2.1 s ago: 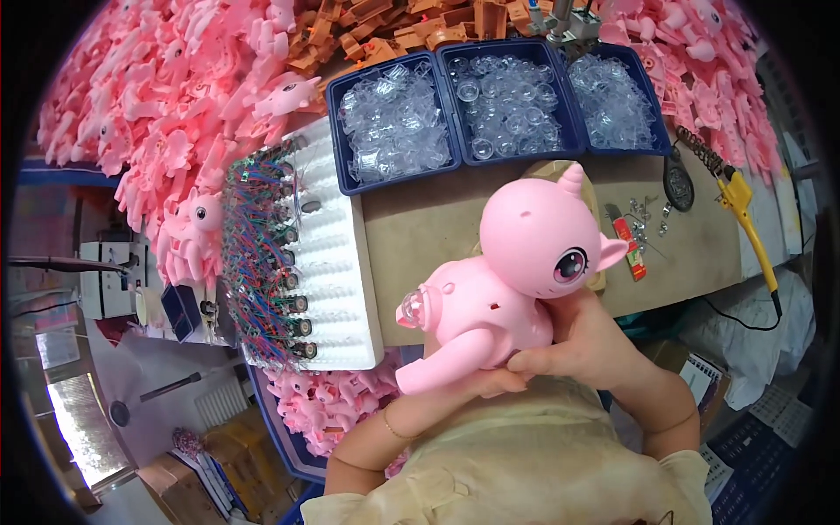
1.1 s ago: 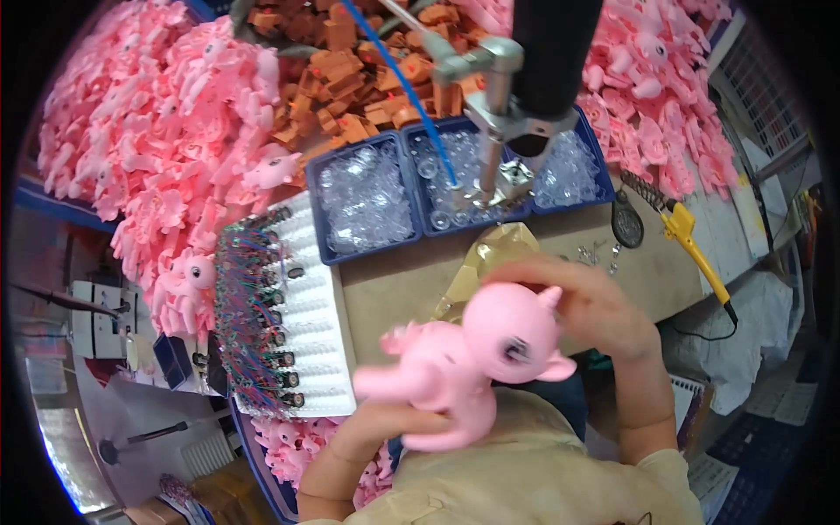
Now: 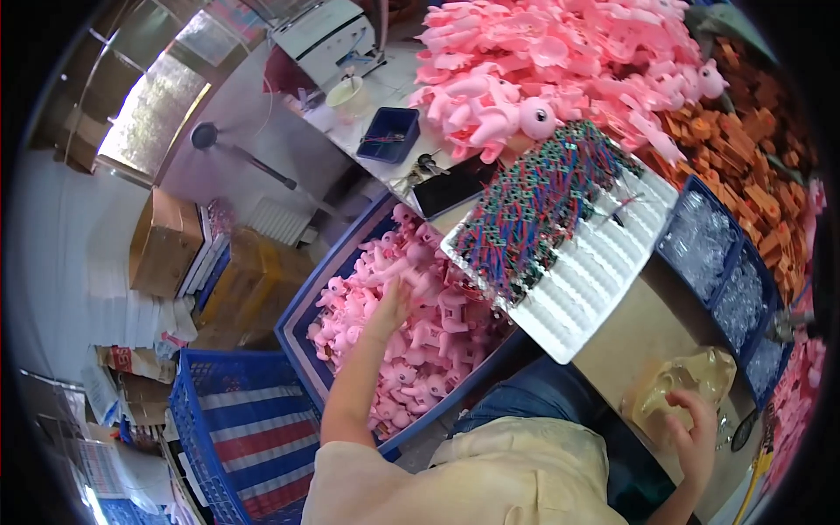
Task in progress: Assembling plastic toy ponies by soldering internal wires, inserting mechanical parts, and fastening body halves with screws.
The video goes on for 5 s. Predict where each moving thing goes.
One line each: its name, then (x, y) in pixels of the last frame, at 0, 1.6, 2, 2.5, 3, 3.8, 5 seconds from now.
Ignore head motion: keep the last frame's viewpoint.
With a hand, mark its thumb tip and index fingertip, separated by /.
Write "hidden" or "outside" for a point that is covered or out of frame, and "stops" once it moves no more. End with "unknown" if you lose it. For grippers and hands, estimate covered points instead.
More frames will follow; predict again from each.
pink pony body half: hidden hidden hidden hidden hidden (736, 427) (674, 398)
left hand: (394, 285)/(398, 281) (543, 435)/(534, 422) (570, 423)/(572, 406) (719, 175)/(718, 164) (724, 182)/(727, 170) unknown

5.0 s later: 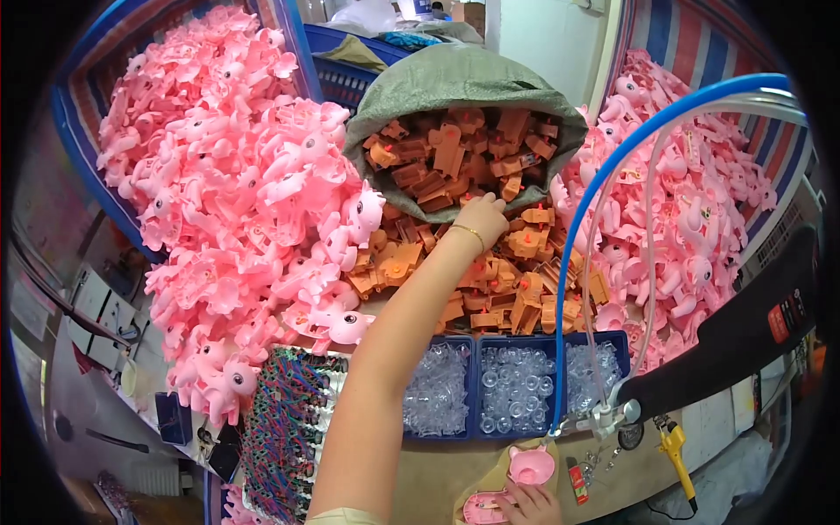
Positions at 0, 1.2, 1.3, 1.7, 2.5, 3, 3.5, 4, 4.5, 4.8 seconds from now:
orange gearbox: hidden hidden hidden (444, 465) (499, 513) (496, 506) (499, 497) (509, 494) outside (506, 516)
left hand: (489, 232)/(497, 231) (411, 252)/(398, 247) (397, 262)/(388, 254) (445, 488)/(443, 458) (481, 522)/(495, 509) outside/(483, 495) (493, 524)/(489, 491) (487, 521)/(502, 489) outside/(507, 523) outside/(502, 504)
right hand: (496, 523)/(500, 499) (504, 508)/(506, 503) (503, 511)/(505, 506) (466, 517)/(454, 486) outside/(527, 485) (524, 513)/(536, 502) (530, 497)/(537, 491) (543, 497)/(533, 498) outside/(534, 519) outside/(535, 496)

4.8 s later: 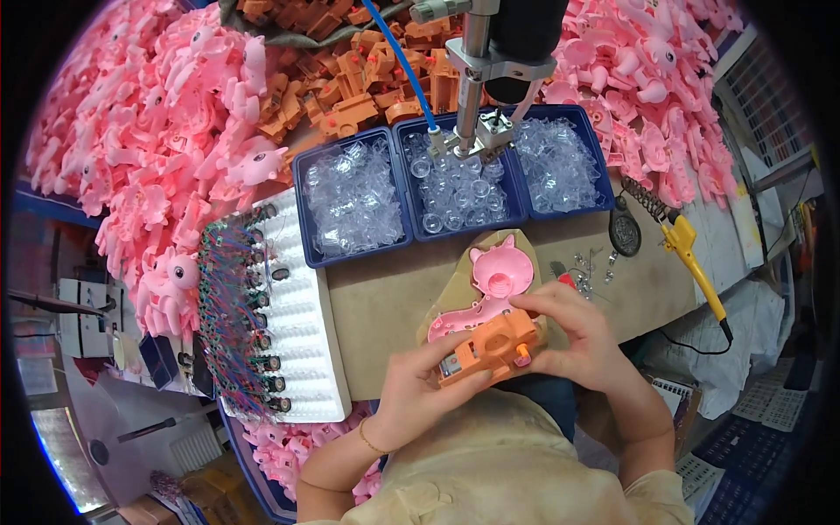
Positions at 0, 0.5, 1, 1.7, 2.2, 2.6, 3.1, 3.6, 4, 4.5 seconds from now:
orange gearbox: (490, 349) (487, 328) (494, 338) (498, 348) (507, 324) (507, 324) (481, 330) (470, 353) stops
wire harness with small speaker: hidden hidden hidden hidden hidden (242, 231) (399, 313) (482, 328) (438, 310) (454, 333)
left hand: (486, 376)/(477, 330) (493, 356)/(472, 315) (493, 365)/(478, 322) (485, 378)/(477, 339) (290, 280)/(287, 275) (220, 213)/(229, 204) (372, 337)/(379, 314) (457, 350)/(460, 339) (420, 322)/(428, 313) (449, 344)/(448, 330)
right hand: (522, 371)/(514, 310) (522, 322)/(534, 312) (527, 341)/(540, 326) (522, 339)/(509, 303) (581, 291)/(584, 292) (559, 315)/(565, 321) (485, 371)/(484, 366) (488, 332)/(481, 332) (470, 341)/(480, 362) (478, 334)/(477, 315)

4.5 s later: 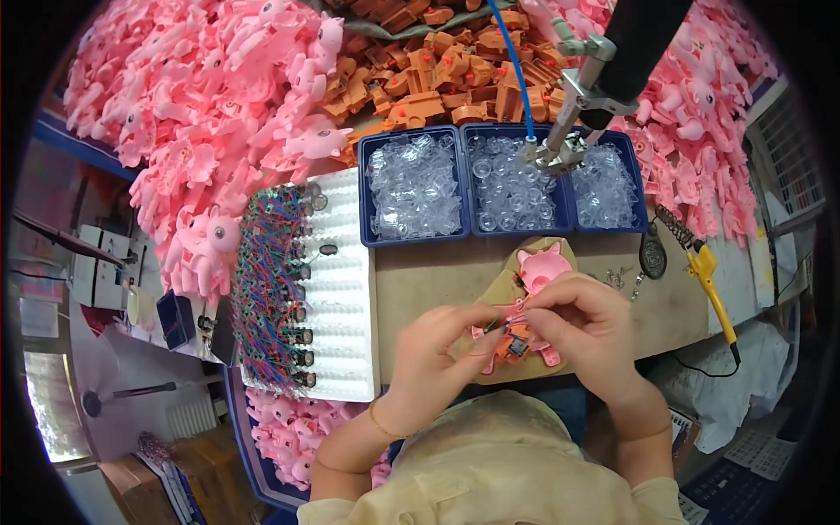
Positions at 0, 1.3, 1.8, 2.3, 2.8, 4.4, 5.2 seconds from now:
wire harness with small speaker: (504, 323) (474, 317) (492, 302) (503, 269) (497, 244) (474, 337) (468, 338)
yellow soldering gun: (702, 264) (702, 264) (702, 264) (702, 264) (702, 264) (687, 281) (592, 426)
left hand: (496, 334)/(496, 321) (469, 340)/(463, 338) (490, 329)/(490, 323) (500, 285)/(501, 272) (488, 253)/(490, 239) (503, 372)/(506, 362) (510, 360)/(509, 359)
right hand: (529, 325)/(529, 307) (553, 242)/(551, 226) (552, 250)/(544, 241) (512, 276)/(514, 269) (536, 226)/(540, 227) (655, 335)/(693, 284) (578, 467)/(602, 432)

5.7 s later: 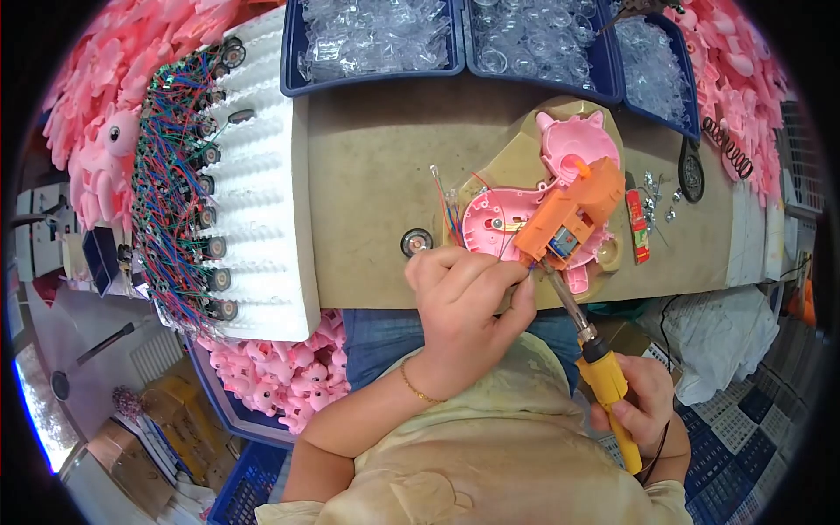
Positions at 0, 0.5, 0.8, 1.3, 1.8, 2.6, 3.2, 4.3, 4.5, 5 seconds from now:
wire harness with small speaker: (454, 236) (454, 234) (450, 237) (448, 232) (448, 233) (446, 224) (445, 224) (463, 226) (466, 233) (587, 250)
yellow soldering gun: (602, 375) (608, 373) (631, 390) (618, 370) (644, 371) (666, 347) (650, 351) (725, 242) (715, 213) (738, 219)
left hand: (519, 279)/(519, 275) (519, 282)/(519, 276) (518, 284)/(515, 277) (515, 282)/(511, 277) (514, 279)/(513, 279) (522, 271)/(521, 268) (526, 273)/(524, 270) (541, 284)/(536, 204) (560, 287)/(593, 220) (559, 296)/(573, 281)
right hand: (584, 417)/(612, 386) (587, 414)/(618, 399) (598, 429)/(627, 401) (587, 430)/(630, 399) (604, 428)/(644, 391) (637, 435)/(690, 362) (631, 409)/(643, 345) (617, 297)/(638, 280) (576, 290)/(623, 263) (599, 262)/(644, 252)

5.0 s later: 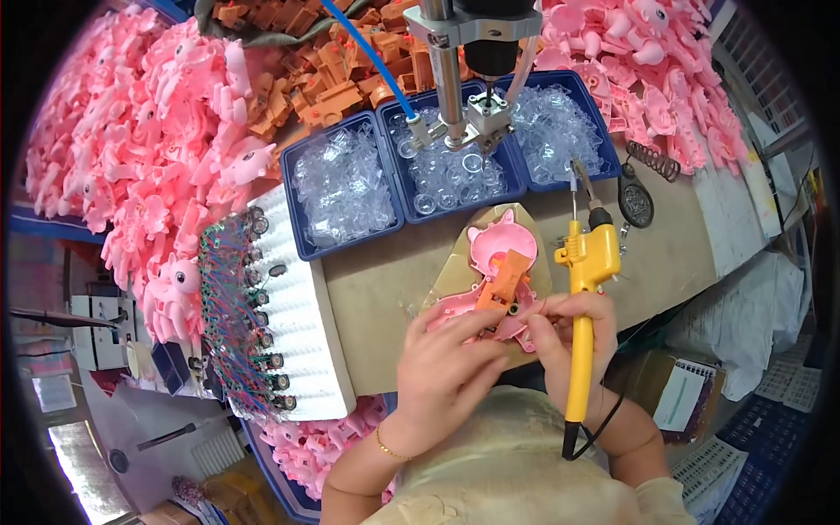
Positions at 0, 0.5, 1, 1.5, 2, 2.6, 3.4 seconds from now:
orange gearbox: (503, 287) (503, 287) (503, 287) (503, 287) (503, 287) (503, 287) (474, 307)
wire harness with small speaker: (512, 319) (422, 326) (451, 343) (453, 345) (454, 344) hidden hidden
yellow soldering gun: (592, 257) (633, 298) (576, 400) (564, 397) (573, 397) (645, 323) (622, 351)
left hand: (503, 356)/(505, 343) (481, 352)/(480, 342) (477, 352)/(473, 346) (473, 349)/(470, 348) (473, 351)/(469, 350) (459, 322)/(470, 303) (488, 333)/(487, 324)
right hand: (529, 323)/(556, 306) (644, 357)/(662, 285) (573, 438)/(603, 398) (559, 439)/(585, 411) (568, 438)/(591, 405) (651, 364)/(669, 321) (623, 402)/(657, 341)

